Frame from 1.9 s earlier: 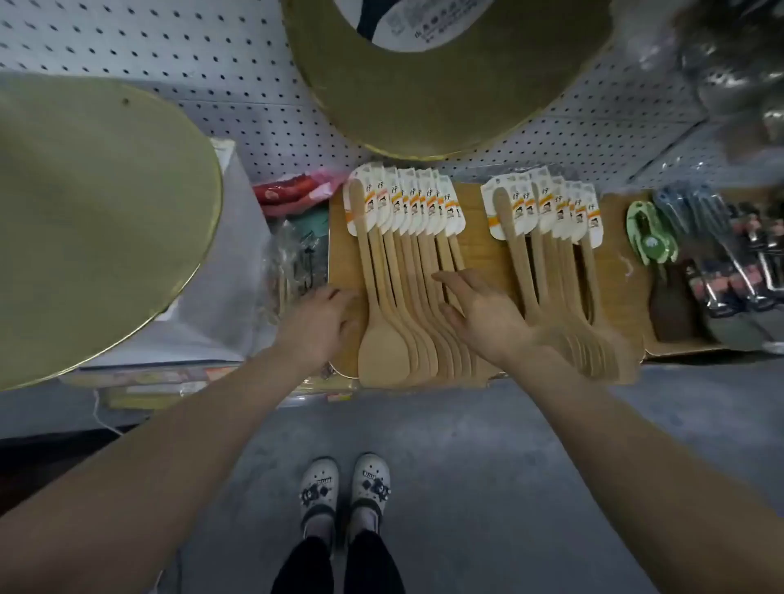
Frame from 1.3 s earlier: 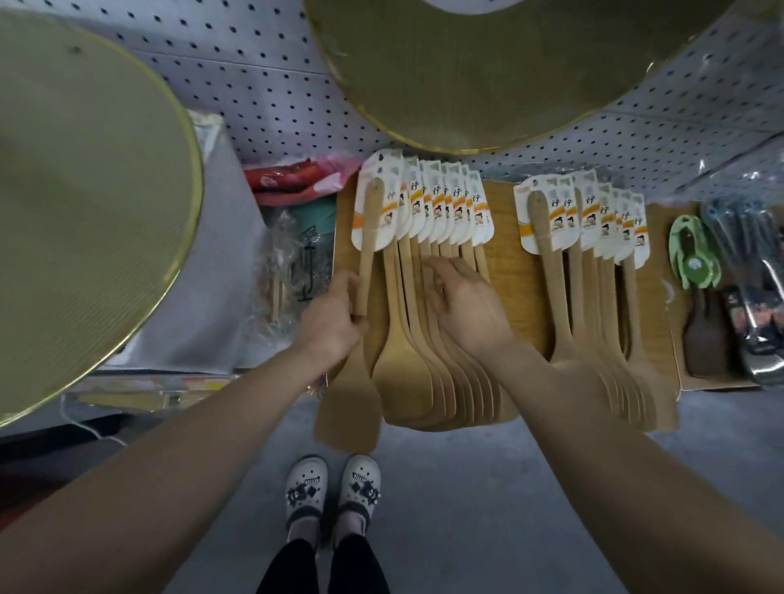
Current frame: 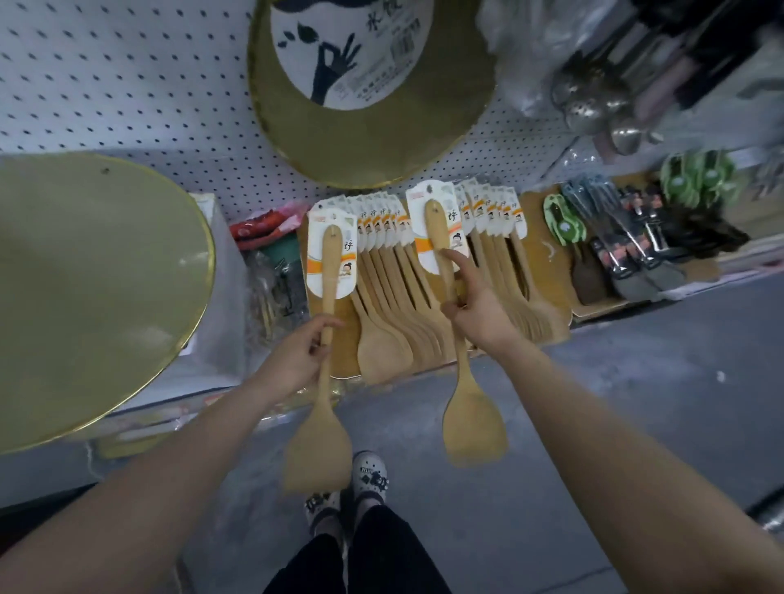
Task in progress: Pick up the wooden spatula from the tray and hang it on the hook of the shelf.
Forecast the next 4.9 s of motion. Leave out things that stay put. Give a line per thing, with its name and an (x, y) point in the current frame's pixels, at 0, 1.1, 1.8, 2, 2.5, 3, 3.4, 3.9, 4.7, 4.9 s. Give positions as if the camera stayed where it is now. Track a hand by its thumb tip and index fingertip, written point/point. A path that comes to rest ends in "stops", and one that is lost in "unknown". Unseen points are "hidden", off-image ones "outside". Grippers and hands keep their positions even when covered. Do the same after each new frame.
wooden spatula with white label: (327, 353) outside outside outside outside outside outside outside outside outside
wooden spatula with white label: (457, 325) outside outside outside outside outside outside outside outside outside
left hand: (327, 347)/(345, 325) outside outside outside outside outside outside outside outside outside
right hand: (449, 304)/(441, 253) outside outside outside outside outside outside outside outside outside

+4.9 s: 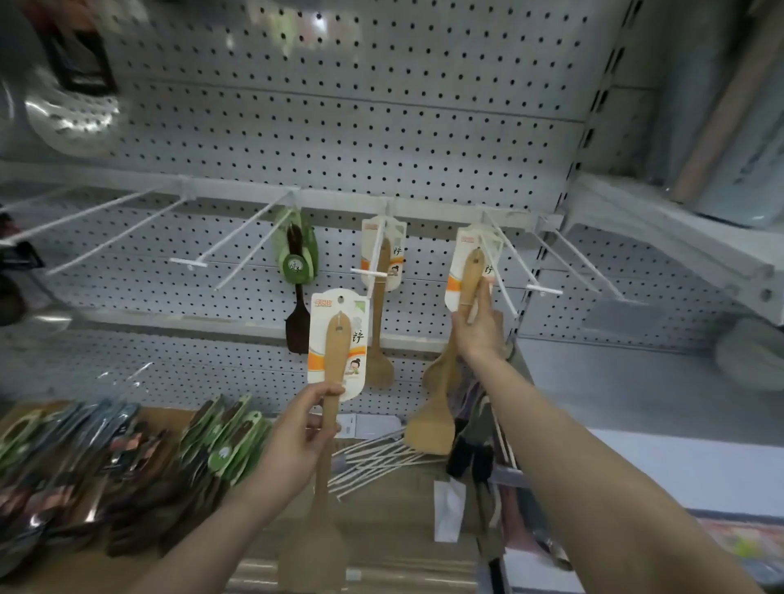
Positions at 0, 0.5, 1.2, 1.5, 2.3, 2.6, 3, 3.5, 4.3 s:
wooden spatula with white label: (327, 438) (345, 455) (348, 458) (348, 440) (365, 329) (368, 310) (367, 309) (321, 330) hidden
wooden spatula with white label: (451, 343) (465, 300) (465, 300) (465, 300) (465, 300) (465, 300) (465, 300) (465, 300) hidden
left hand: (333, 427)/(344, 395) (353, 451)/(365, 422) (354, 447)/(369, 421) (355, 433)/(369, 401) (365, 378)/(380, 337) (363, 357)/(378, 316) (360, 349)/(360, 313) (161, 419)/(164, 370) outside
right hand: (458, 309)/(487, 277) (390, 317)/(385, 292) (387, 310)/(381, 288) (391, 301)/(381, 282) (397, 238)/(394, 228) (397, 226)/(396, 217) (403, 252)/(401, 229) (239, 371)/(225, 336) outside

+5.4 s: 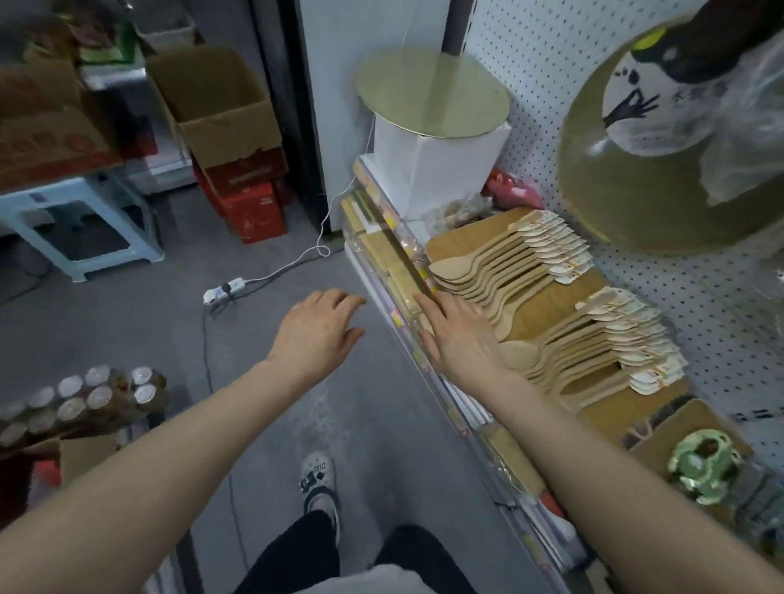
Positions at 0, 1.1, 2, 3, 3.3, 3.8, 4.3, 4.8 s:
wooden spatula with white label: (492, 244) (489, 229) (453, 210) (414, 205) (429, 264) outside outside hidden
wooden spatula with white label: (500, 252) (500, 252) (491, 252) (493, 265) (519, 351) outside hidden hidden
left hand: (362, 329)/(360, 298) (483, 246)/(490, 240) (438, 243)/(457, 232) (419, 234)/(448, 214) (441, 282)/(471, 270) outside unknown
right hand: (424, 332)/(425, 301) (513, 261)/(520, 249) (503, 239)/(520, 233) (530, 241)/(547, 222) (575, 336)/(639, 308) outside unknown

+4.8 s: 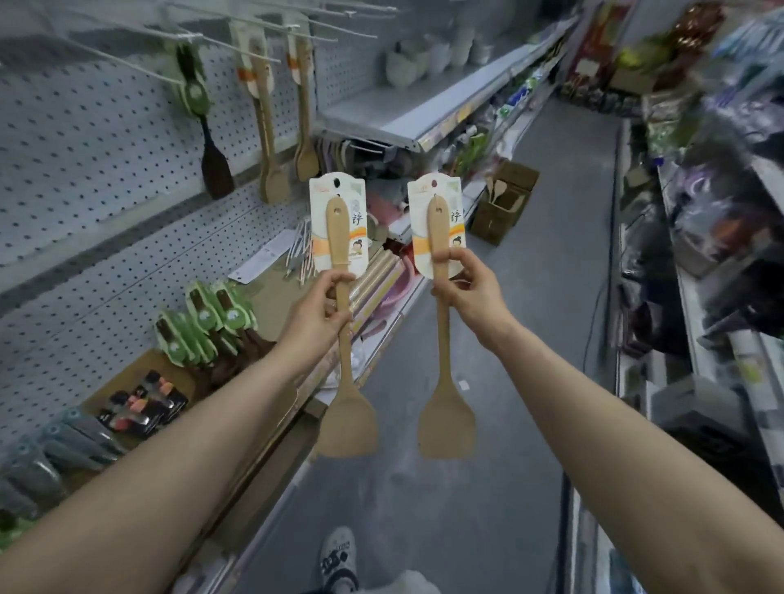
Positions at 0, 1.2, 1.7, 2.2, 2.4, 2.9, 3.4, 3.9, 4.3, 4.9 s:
wooden spatula with white label: (344, 321) (381, 161) (365, 146) (372, 132) (378, 126) (373, 131) (382, 122) (395, 92) (363, 87) (318, 83)
wooden spatula with white label: (443, 318) (400, 161) (385, 156) (364, 151) (349, 151) (293, 145) (276, 111) stops
left hand: (349, 315)/(356, 280) (369, 175)/(370, 147) (353, 163)/(355, 137) (353, 156)/(354, 128) (357, 152)/(359, 125) (351, 172)/(351, 145) (357, 160)/(356, 132) (356, 144)/(356, 117) (337, 149)/(331, 116) (304, 146)/(282, 113)
right hand: (434, 275)/(433, 263) (406, 105)/(409, 88) (392, 96)/(395, 73) (383, 99)/(382, 68) (371, 93)/(366, 63) (323, 75)/(318, 74) (344, 42)/(336, 46) (338, 43)/(333, 35) (304, 29)/(295, 21) (270, 30)/(259, 21)

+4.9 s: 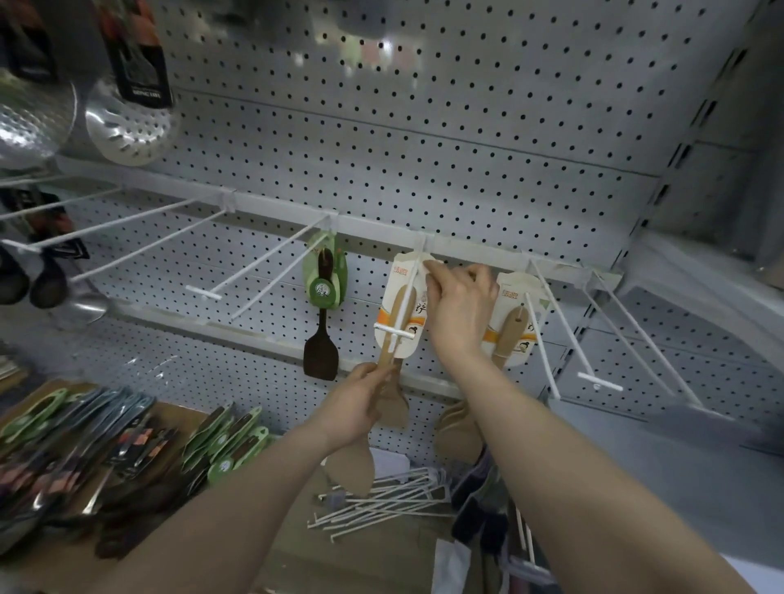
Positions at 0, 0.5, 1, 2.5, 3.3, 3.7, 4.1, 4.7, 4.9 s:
wooden spatula with white label: (381, 370) (391, 362) (395, 355) stops
left hand: (376, 412)/(395, 360) (256, 425)/(272, 374) outside outside outside outside outside outside outside
right hand: (432, 277)/(432, 264) (371, 356)/(378, 324) outside outside outside outside outside outside outside

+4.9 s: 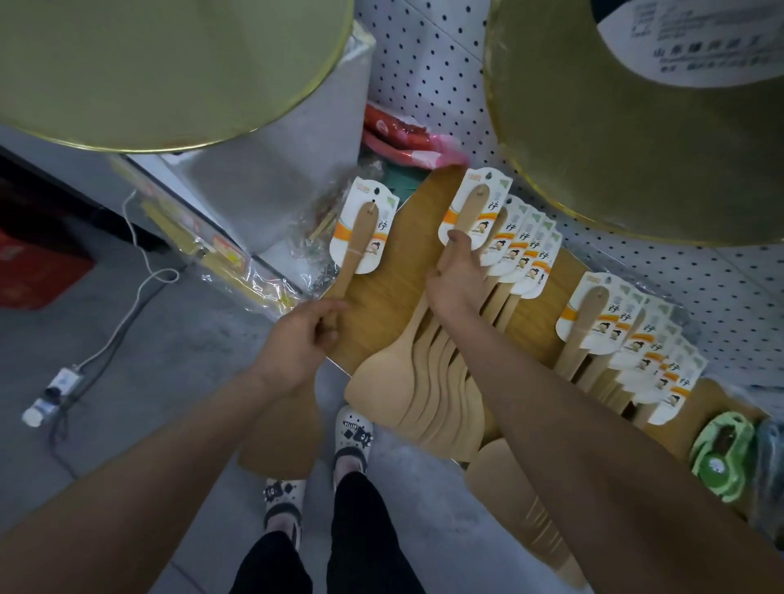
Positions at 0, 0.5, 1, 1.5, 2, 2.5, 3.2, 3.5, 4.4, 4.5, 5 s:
wooden spatula with white label: (325, 328) (309, 410) outside outside outside outside outside outside outside outside outside
wooden spatula with white label: (423, 306) (452, 409) outside outside hidden hidden outside outside outside outside outside
left hand: (327, 333)/(347, 305) (310, 421)/(336, 406) outside outside unknown
right hand: (439, 270)/(452, 233) (458, 370)/(483, 318) outside unknown

